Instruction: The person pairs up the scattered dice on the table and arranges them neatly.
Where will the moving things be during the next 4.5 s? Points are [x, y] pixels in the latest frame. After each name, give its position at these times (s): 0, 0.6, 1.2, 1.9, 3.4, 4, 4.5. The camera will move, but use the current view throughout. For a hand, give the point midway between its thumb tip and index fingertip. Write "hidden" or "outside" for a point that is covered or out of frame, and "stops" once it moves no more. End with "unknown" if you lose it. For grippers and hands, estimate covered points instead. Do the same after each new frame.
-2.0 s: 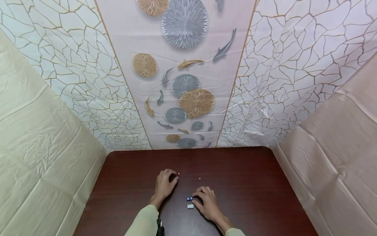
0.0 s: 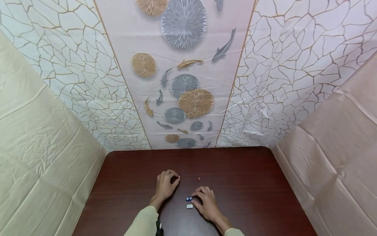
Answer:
small red die: [179, 177] [183, 189] [186, 192] stops
left hand: [183, 178] [187, 188] [190, 192] stops
right hand: [195, 198] [195, 197] [195, 197] [195, 198] [204, 186] [204, 178] [203, 177]

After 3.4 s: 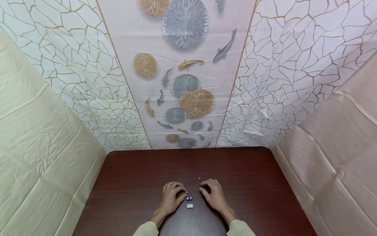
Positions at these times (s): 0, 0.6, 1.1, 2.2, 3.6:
small red die: [199, 178] [199, 178] [199, 178] [196, 185] [190, 191]
right hand: [204, 185] [204, 178] [203, 177] [199, 185] [194, 190]

